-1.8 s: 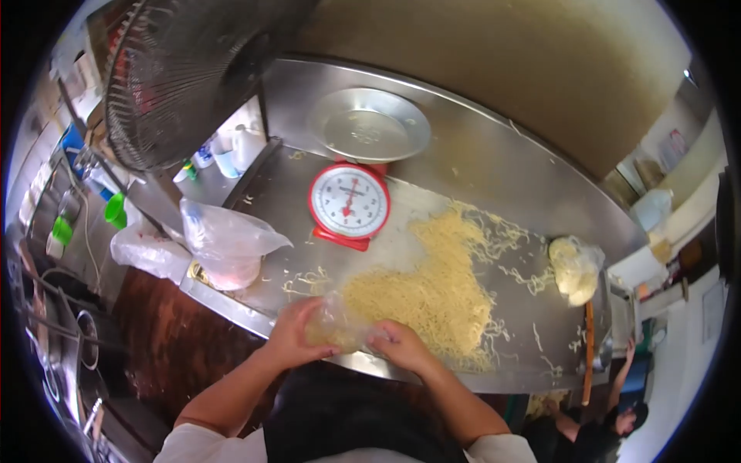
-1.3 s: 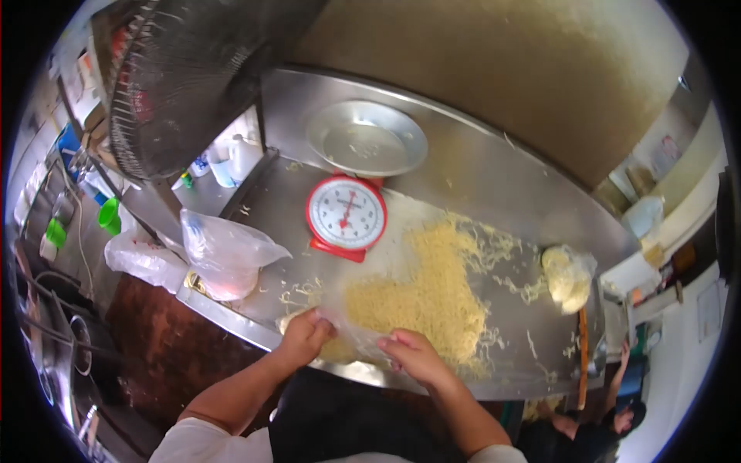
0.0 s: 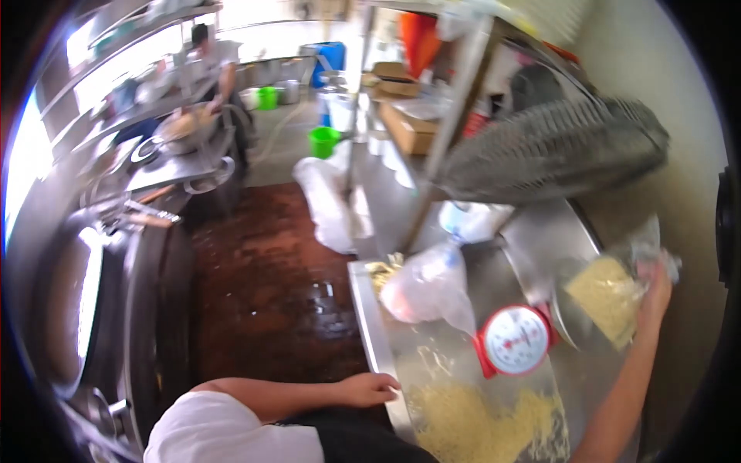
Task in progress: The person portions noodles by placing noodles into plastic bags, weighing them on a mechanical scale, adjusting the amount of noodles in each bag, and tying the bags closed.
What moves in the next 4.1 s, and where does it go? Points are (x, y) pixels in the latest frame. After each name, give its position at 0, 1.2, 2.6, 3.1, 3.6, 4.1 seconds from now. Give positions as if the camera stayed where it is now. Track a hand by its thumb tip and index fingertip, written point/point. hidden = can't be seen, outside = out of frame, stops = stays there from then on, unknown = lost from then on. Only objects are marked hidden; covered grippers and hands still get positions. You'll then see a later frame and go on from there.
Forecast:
clear plastic bag of noodles: (609, 295) (573, 312) (576, 314) (578, 315) (582, 325) (573, 313)
left hand: (395, 398)/(398, 389) (407, 432)/(415, 421) (594, 271)/(592, 270) (606, 248)/(605, 248) (592, 303)/(594, 300) (623, 264)/(620, 265)
right hand: (659, 262)/(648, 260) (502, 452)/(501, 450) (594, 305)/(592, 295) (590, 301)/(592, 289) (612, 282)/(612, 283) (626, 290)/(627, 286)

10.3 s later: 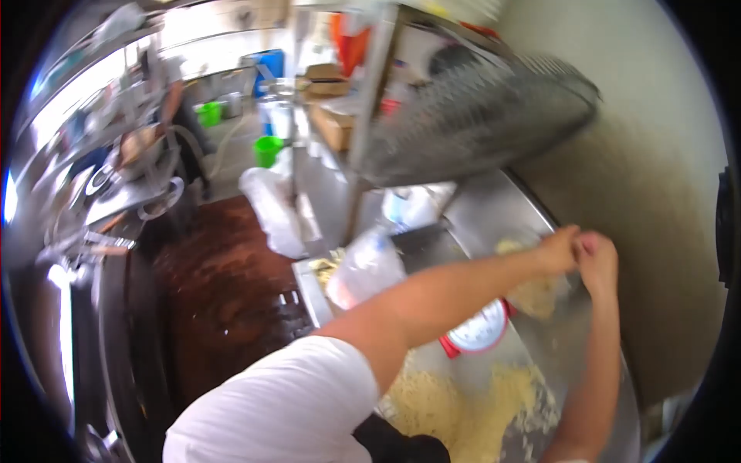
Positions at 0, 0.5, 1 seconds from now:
clear plastic bag of noodles: (535, 289) (544, 288) (554, 292)
small clump of yellow noodles: hidden (613, 194) (607, 237)
left hand: (571, 257)/(580, 234) (608, 203)/(607, 213) (605, 215)/(605, 230)
right hand: (576, 245)/(577, 247) (564, 257)/(565, 253) (626, 230)/(617, 223)

